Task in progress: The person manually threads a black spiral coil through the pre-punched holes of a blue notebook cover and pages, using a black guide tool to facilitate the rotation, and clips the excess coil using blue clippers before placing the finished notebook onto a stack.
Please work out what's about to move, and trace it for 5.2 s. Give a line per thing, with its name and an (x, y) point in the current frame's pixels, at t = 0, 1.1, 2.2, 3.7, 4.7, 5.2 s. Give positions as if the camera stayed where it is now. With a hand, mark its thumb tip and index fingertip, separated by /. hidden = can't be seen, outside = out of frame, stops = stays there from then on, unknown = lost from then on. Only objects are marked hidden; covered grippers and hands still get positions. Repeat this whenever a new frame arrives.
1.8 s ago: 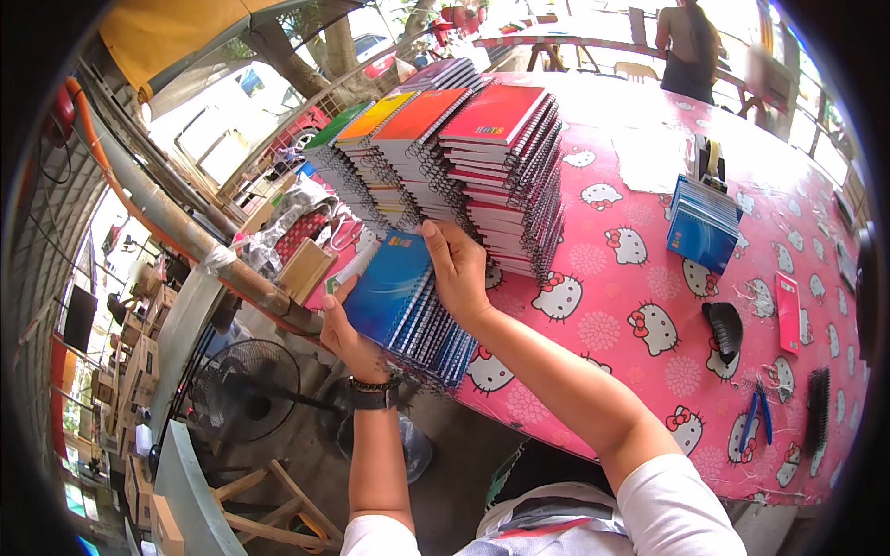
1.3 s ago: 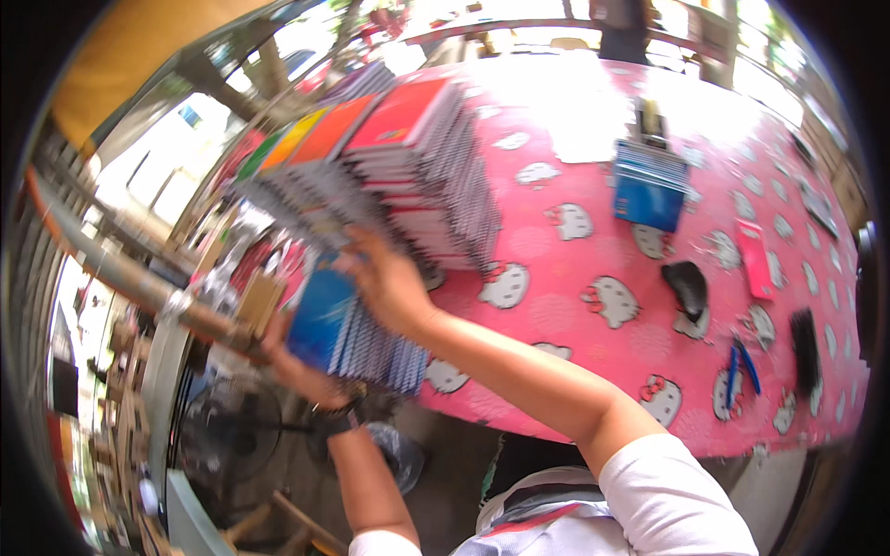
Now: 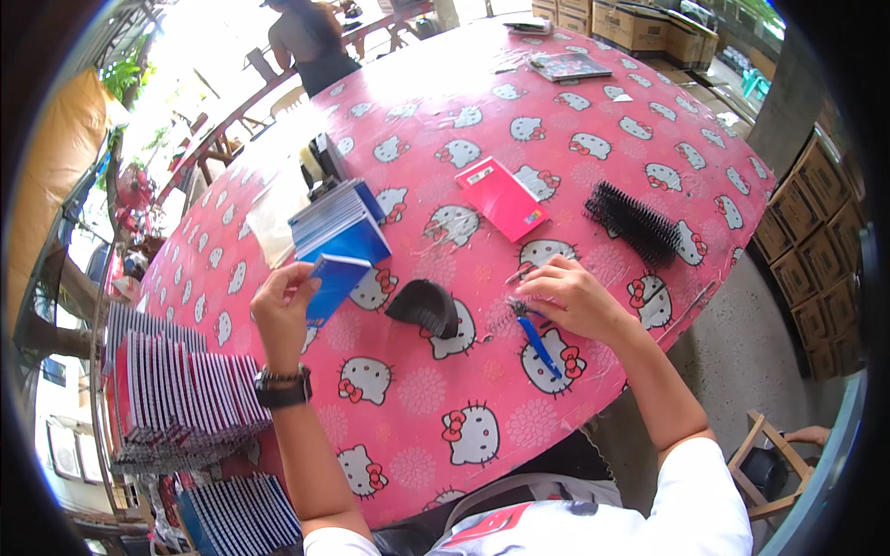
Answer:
black guide tool: (424, 307) (424, 307) (420, 308) (446, 352) (425, 337) (419, 340)
blue notebook: (334, 285) (361, 407) (363, 412) (373, 408) (371, 391) (401, 381)
black spiral coil: (523, 275) (451, 374) (472, 380) (458, 392) (442, 366) (454, 372)
left hand: (316, 284)/(312, 271) (409, 393)/(409, 386) (439, 389)/(428, 377) (417, 394)/(401, 390) (400, 371)/(363, 344) (411, 373)/(387, 361)
right hand: (534, 308)/(526, 296) (444, 384)/(432, 370) (438, 326)/(420, 301) (442, 392)/(436, 347) (425, 347)/(427, 338) (424, 342)/(419, 343)

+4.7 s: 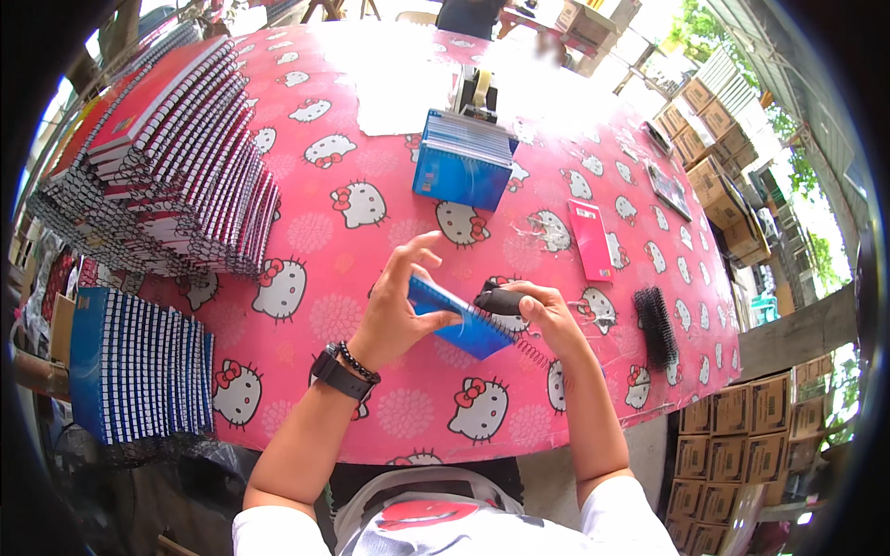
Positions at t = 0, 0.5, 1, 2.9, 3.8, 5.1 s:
black guide tool: (503, 302) (497, 301) (483, 302) (538, 287) stops
blue notebook: (459, 318) (466, 325) (468, 333) (462, 306) (500, 341) (68, 371)
black spiral coil: (508, 335) (502, 346) (497, 352) (499, 315) (464, 313) (104, 352)
left hand: (459, 315)/(447, 268) (452, 323)/(435, 297) (444, 325)/(433, 297) (431, 301)/(436, 286) (449, 307)/(436, 298) (125, 393)/(93, 360)
right hand: (519, 311)/(491, 303) (516, 306)/(482, 302) (487, 309)/(464, 294) (457, 307)/(458, 275) (457, 311)/(469, 291) (446, 291)/(444, 277)

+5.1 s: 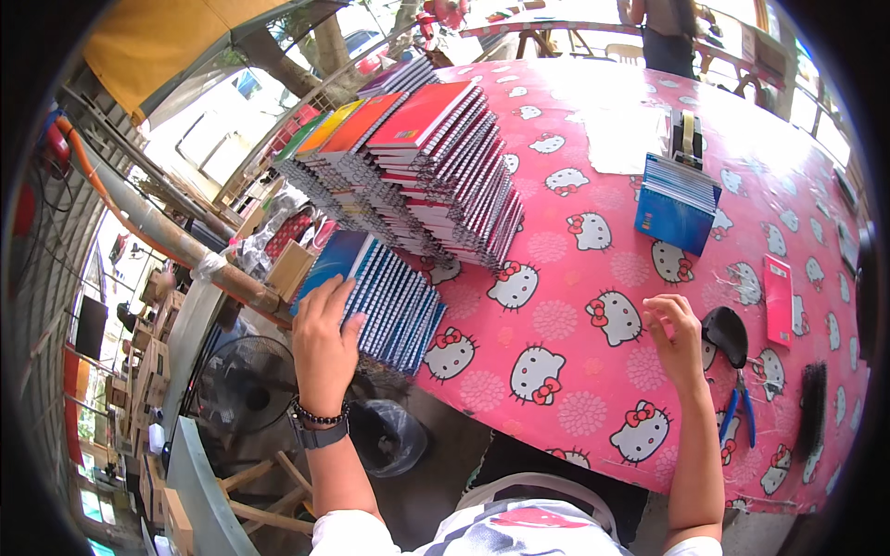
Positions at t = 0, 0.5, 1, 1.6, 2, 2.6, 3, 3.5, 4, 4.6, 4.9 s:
black guide tool: (725, 334) (725, 334) (725, 334) (725, 334) (725, 334) (725, 334) (725, 334) (725, 334) (705, 332) (711, 365) (682, 376)
blue notebook: (673, 222) (673, 222) (675, 218) (648, 331) (649, 344) (645, 351) (645, 350) (635, 340) (628, 345) (633, 358) (632, 355)
black spiral coil: hidden hidden hidden hidden (829, 408) (716, 375) (702, 378) (703, 381) (690, 399) (683, 408) (674, 393)
left hand: (363, 312)/(342, 282) (610, 268)/(614, 257) (672, 201)/(676, 190) (646, 328)/(658, 321) (647, 342)/(661, 342) (652, 348)/(665, 346) (652, 347)/(666, 347) (661, 365)/(669, 351) (663, 383)/(665, 367) (641, 367)/(637, 351) (644, 366)/(639, 351)
right hand: (649, 316)/(650, 303) (647, 338)/(648, 325) (660, 328)/(661, 320) (812, 393)/(821, 382) (831, 386)/(837, 372) (697, 376)/(699, 359) (701, 375)/(695, 368) (689, 378)/(693, 339) (701, 368)/(719, 333) (723, 390)/(691, 358) (684, 383)/(676, 361)

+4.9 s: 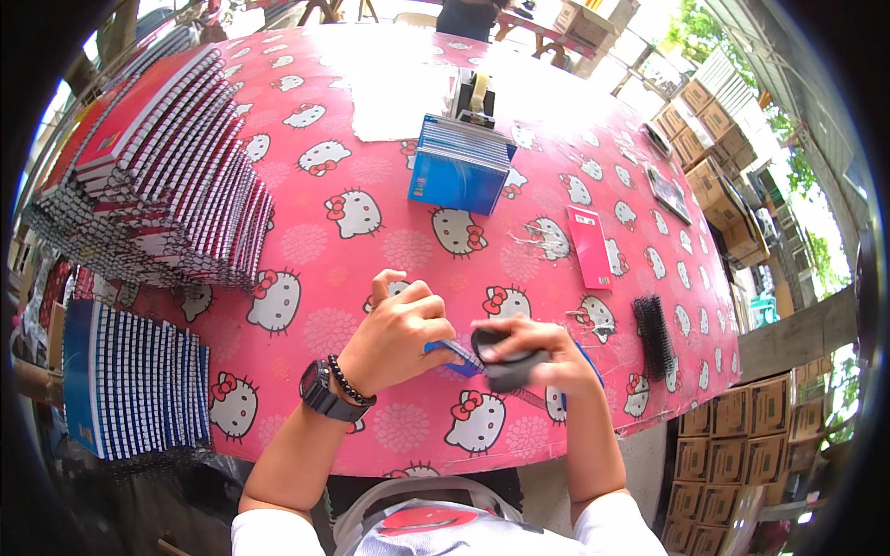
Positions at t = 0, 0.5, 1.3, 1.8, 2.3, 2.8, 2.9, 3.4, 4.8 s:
black guide tool: (506, 359) (496, 328) (485, 291) (500, 271) (473, 289) stops
blue notebook: (437, 349) (450, 332) (464, 328) (474, 328) (464, 337) (455, 354) (455, 358) (426, 384) (77, 361)
black spiral coil: (503, 379) (498, 365) (493, 338) (480, 316) (487, 322) (499, 348) (502, 353) (448, 381) hidden
left hand: (456, 358)/(446, 345) (455, 333)/(437, 265) (456, 327)/(436, 293) (459, 319)/(440, 296) (457, 321)/(455, 305) (465, 347)/(468, 334) (469, 352)/(470, 338) (376, 388)/(353, 350) (96, 369)/(30, 295)
right hand: (514, 371)/(492, 343) (521, 329)/(488, 317) (489, 299)/(471, 291) (495, 278)/(508, 254) (478, 325)/(480, 297) (480, 355)/(496, 332) (479, 359)/(496, 338) (459, 379)/(479, 321) (477, 175)/(481, 161)

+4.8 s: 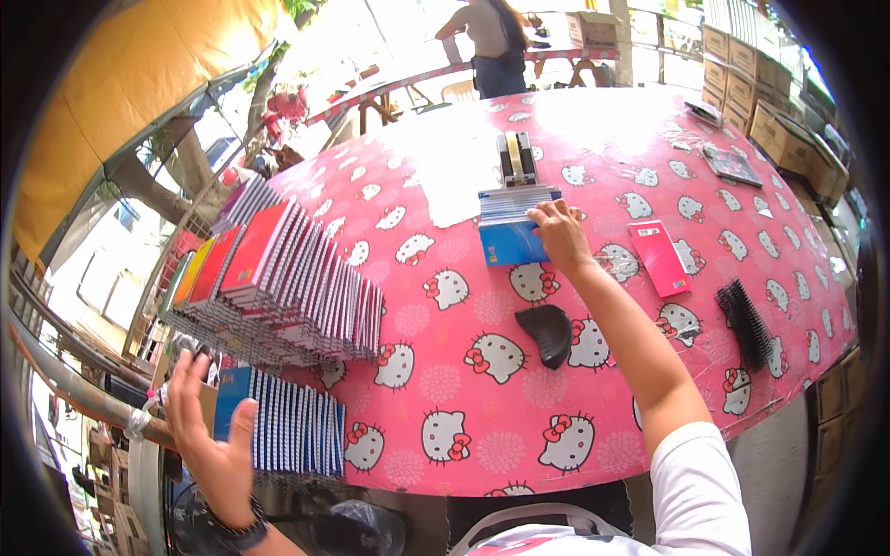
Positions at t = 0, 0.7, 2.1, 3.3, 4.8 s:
blue notebook: (515, 243) (516, 412) (533, 411) (510, 418) (512, 416)
black spiral coil: hidden hidden hidden (561, 390) (597, 368)
left hand: (255, 402)/(203, 361) (496, 421)/(478, 388) (534, 417)/(545, 402) (529, 423)/(547, 402) (531, 414)/(543, 400)
right hand: (536, 229)/(534, 216) (539, 404)/(544, 391) (674, 335)/(662, 311) (564, 406)/(563, 382) (599, 406)/(601, 377)

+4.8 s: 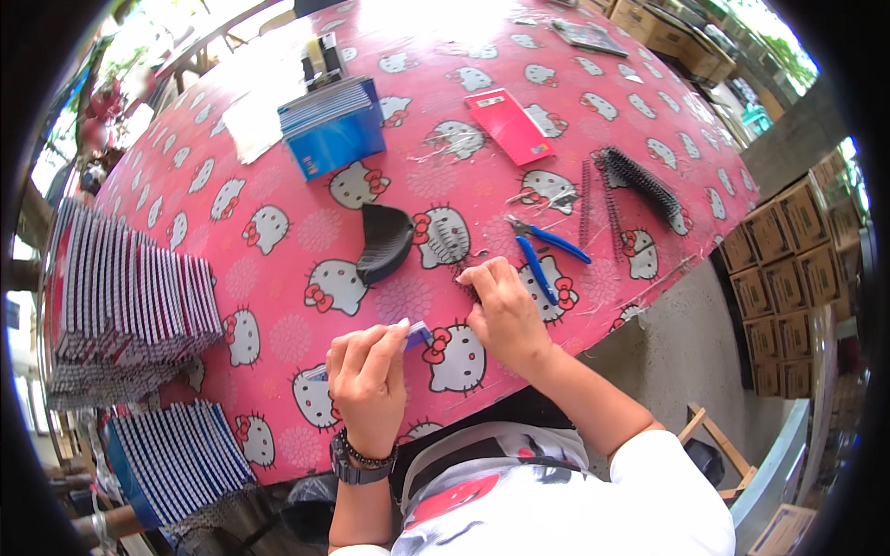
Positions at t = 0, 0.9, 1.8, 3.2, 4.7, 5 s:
black guide tool: (384, 240) (384, 240) (384, 240) (384, 240) (420, 306) (436, 250)
black spiral coil: (460, 264) (478, 291) (473, 311) (472, 331) (484, 353) (486, 338)
left hand: (397, 343)/(402, 324) (406, 340)/(408, 322) (409, 348)/(412, 335) (434, 361)/(421, 348) (411, 362)/(379, 336) (413, 360)/(396, 352)
right hand: (478, 305)/(468, 273) (513, 305)/(463, 273) (470, 319)/(459, 310) (441, 306)/(409, 280) (432, 336)/(410, 307) (441, 296)/(422, 255)

